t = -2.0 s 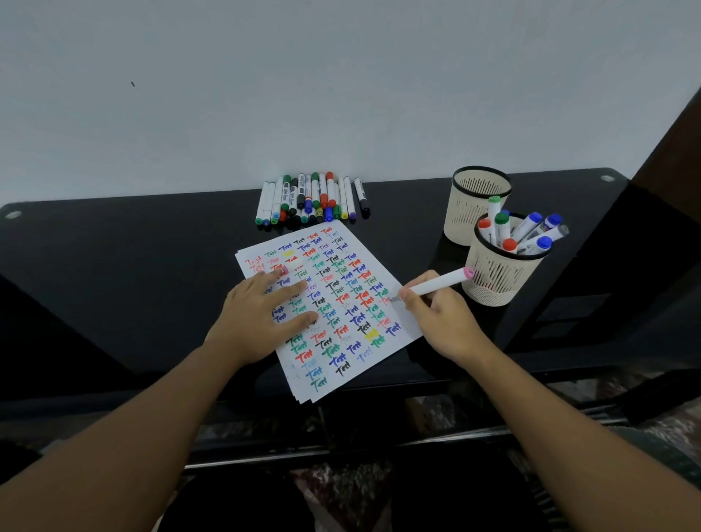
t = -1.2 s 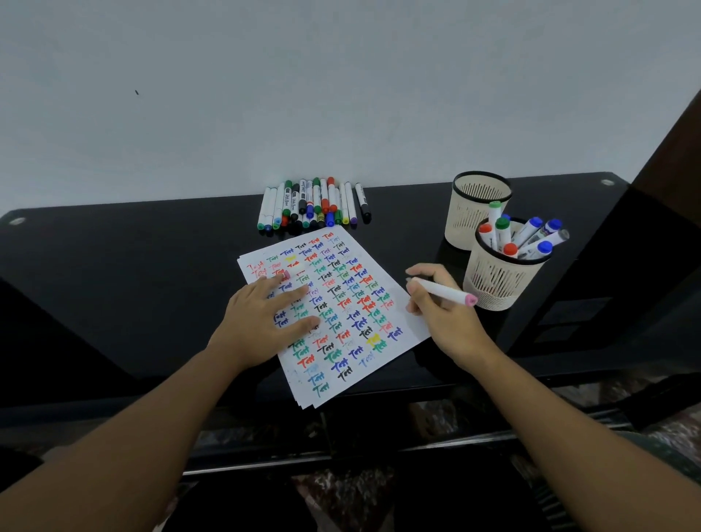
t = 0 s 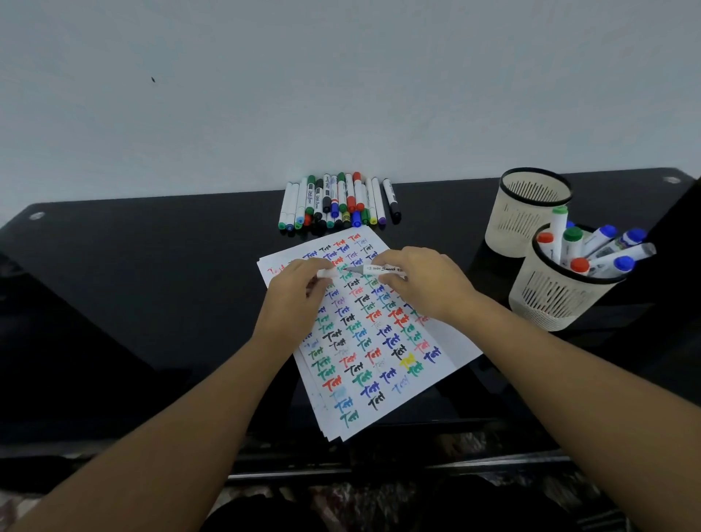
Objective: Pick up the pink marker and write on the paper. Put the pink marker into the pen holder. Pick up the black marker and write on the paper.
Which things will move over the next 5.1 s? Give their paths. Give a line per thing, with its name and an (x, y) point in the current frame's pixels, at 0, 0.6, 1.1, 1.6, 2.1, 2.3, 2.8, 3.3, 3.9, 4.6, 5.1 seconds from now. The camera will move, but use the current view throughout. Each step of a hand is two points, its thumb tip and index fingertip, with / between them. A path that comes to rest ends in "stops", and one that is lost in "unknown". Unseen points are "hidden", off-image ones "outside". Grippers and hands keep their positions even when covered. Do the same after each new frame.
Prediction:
pink marker with white barrel: (378, 270) (365, 283) (389, 270) (412, 286) (430, 245) (449, 238) (657, 177) (603, 230) (593, 244) (592, 250) (592, 254)
left hand: (326, 278)/(331, 265) (339, 286)/(335, 248) (354, 292)/(333, 262) (354, 300)/(338, 259) (355, 332)/(330, 281) (354, 332)/(330, 282) (354, 335)/(329, 283) (355, 335)/(330, 282) (355, 335)/(329, 282) (356, 333)/(331, 282) (325, 306)/(308, 272)
right hand: (380, 271)/(369, 257) (357, 286)/(347, 255) (383, 264)/(362, 233) (407, 271)/(390, 247) (418, 253)/(425, 283) (436, 247)/(452, 253) (643, 180)/(652, 193) (603, 224)/(618, 239) (596, 230)/(602, 231) (496, 215)/(493, 213) (395, 244)/(391, 229)

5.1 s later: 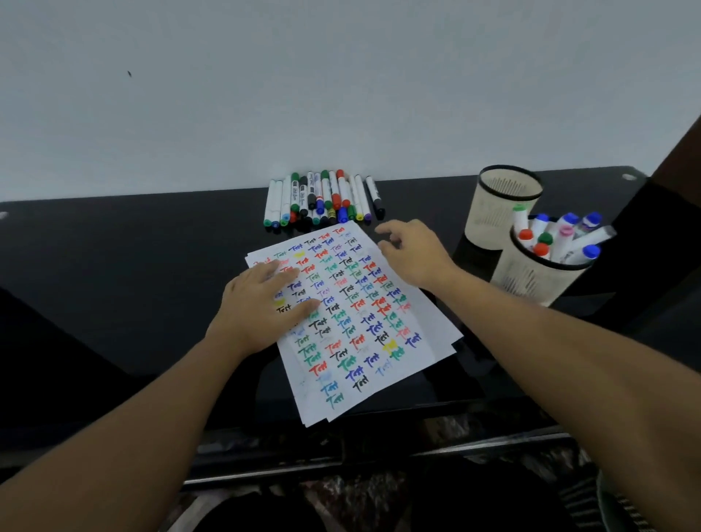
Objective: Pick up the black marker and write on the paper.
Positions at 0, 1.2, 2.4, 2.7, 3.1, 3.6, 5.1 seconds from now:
black marker with white barrel: (375, 195) (381, 204) (399, 211) (399, 213) (371, 231) (334, 283) (450, 305)
left hand: (315, 300)/(296, 268) (313, 297)/(297, 267) (312, 296)/(296, 268) (311, 295)/(297, 268) (307, 292)/(292, 261) (296, 291)/(300, 271) (336, 333)/(325, 298)
right hand: (381, 238)/(377, 224) (388, 225)/(377, 214) (411, 228)/(390, 221) (385, 222)/(386, 209) (349, 229)/(351, 232) (303, 288)/(312, 280) (423, 309)/(427, 309)

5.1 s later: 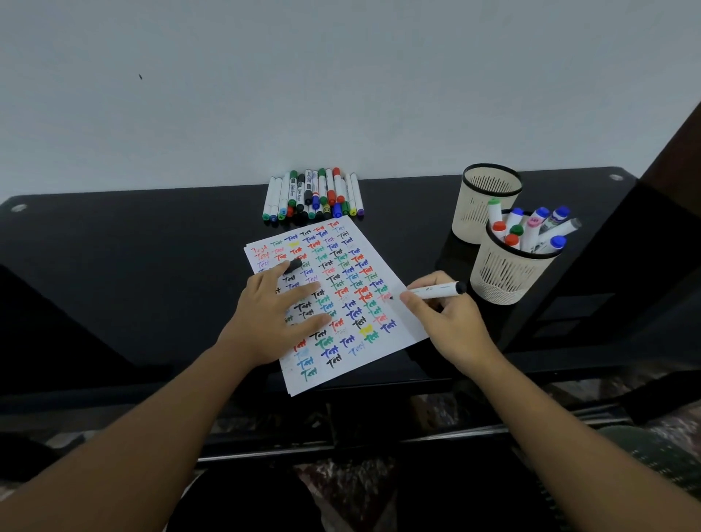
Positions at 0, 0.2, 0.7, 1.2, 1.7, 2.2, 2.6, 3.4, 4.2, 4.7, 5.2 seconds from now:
black marker with white barrel: (430, 292) (427, 292) (422, 293) (432, 290) (428, 291) (429, 291) (435, 287) (372, 265) (356, 269) (341, 279) (356, 276)
left hand: (324, 316)/(316, 285) (327, 318)/(316, 285) (325, 316)/(316, 285) (327, 317)/(316, 285) (326, 318)/(316, 285) (327, 318)/(316, 285) (327, 318)/(315, 281) (288, 276)/(291, 257) (294, 277)/(296, 256) (307, 284)/(309, 256) (315, 287)/(301, 268)
right hand: (405, 295)/(409, 295) (402, 294)/(405, 296) (398, 296)/(399, 301) (406, 292)/(408, 297) (407, 292)/(407, 296) (407, 291)/(409, 298) (415, 284)/(413, 284) (360, 268)/(361, 234) (352, 272)/(345, 259) (330, 277)/(316, 247) (342, 275)/(323, 246)

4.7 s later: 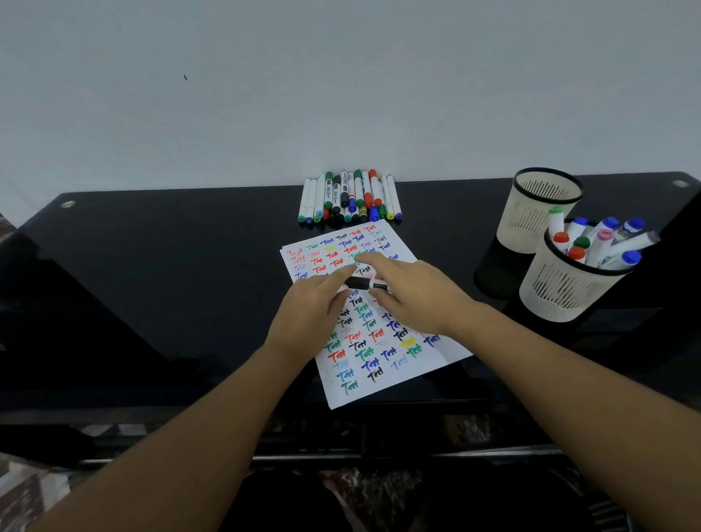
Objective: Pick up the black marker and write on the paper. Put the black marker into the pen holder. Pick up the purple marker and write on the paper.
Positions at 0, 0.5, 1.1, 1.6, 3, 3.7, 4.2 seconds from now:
black marker with white barrel: (379, 286) (395, 284) (379, 276) (416, 239) hidden (547, 190) (547, 190)
left hand: (346, 291)/(349, 262) (354, 294)/(339, 273) (363, 298)/(346, 271) (367, 300)/(347, 267) (370, 300)/(347, 266) (364, 299)/(347, 262) (364, 298)/(347, 262)
right hand: (371, 285)/(357, 253) (383, 284)/(364, 252) (392, 272)/(375, 248) (403, 239)/(408, 237) (498, 153)/(504, 161) (398, 231)/(394, 207) (409, 224)/(403, 218)

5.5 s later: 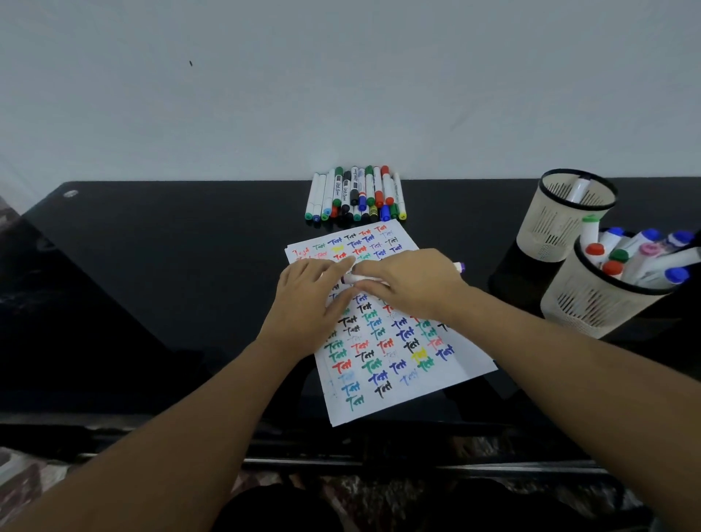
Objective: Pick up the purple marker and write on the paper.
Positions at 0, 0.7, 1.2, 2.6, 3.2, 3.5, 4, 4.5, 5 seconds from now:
purple marker with white barrel: (401, 273) (408, 282) (440, 296) (521, 323) (532, 321) (526, 322) (528, 322) (533, 321) (524, 328)
left hand: (353, 288)/(348, 257) (346, 289)/(344, 276) (367, 306)/(347, 248) (391, 355)/(371, 309) (391, 354)/(371, 308) (392, 355)/(371, 307) (391, 355)/(371, 309) (391, 355)/(372, 308) (373, 321)/(356, 285)
right hand: (355, 278)/(348, 262) (374, 281)/(371, 260) (442, 301)/(433, 268) (473, 326)/(472, 330) (482, 323)/(482, 327) (480, 324)/(479, 326) (483, 324)/(484, 327) (486, 322)/(486, 328) (486, 320)/(478, 314)

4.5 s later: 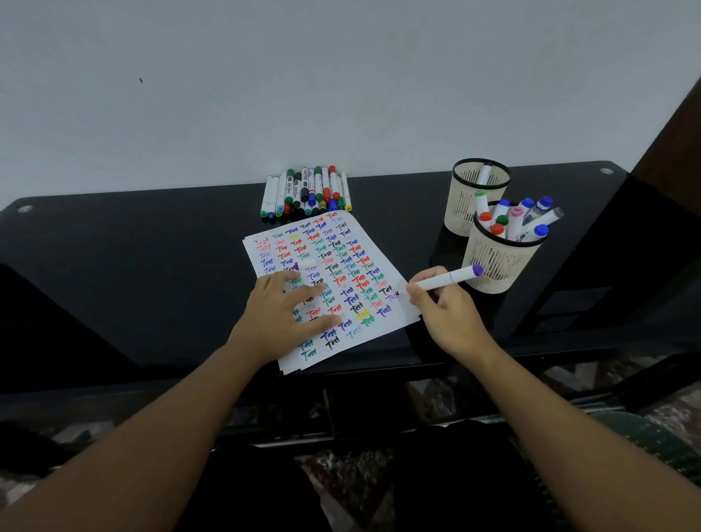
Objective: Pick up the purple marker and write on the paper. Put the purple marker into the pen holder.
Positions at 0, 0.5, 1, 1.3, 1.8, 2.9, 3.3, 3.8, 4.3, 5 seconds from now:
purple marker with white barrel: (446, 279) (439, 284) (372, 265) (356, 264) (344, 267) (344, 256) (357, 256) (366, 214) (393, 162) (494, 141)
left hand: (335, 317)/(321, 285) (320, 294)/(305, 266) (299, 267)/(302, 260) (297, 266)/(299, 256) (303, 271)/(307, 258) (324, 280)/(304, 256) stops
right hand: (412, 284)/(412, 289) (410, 282)/(404, 277) (360, 248)/(359, 221) (350, 266)/(344, 256) (337, 270)/(330, 256) (338, 259)/(320, 235) (350, 241)/(327, 242) (352, 211)/(349, 223) (377, 165)/(387, 154) (480, 144)/(492, 145)

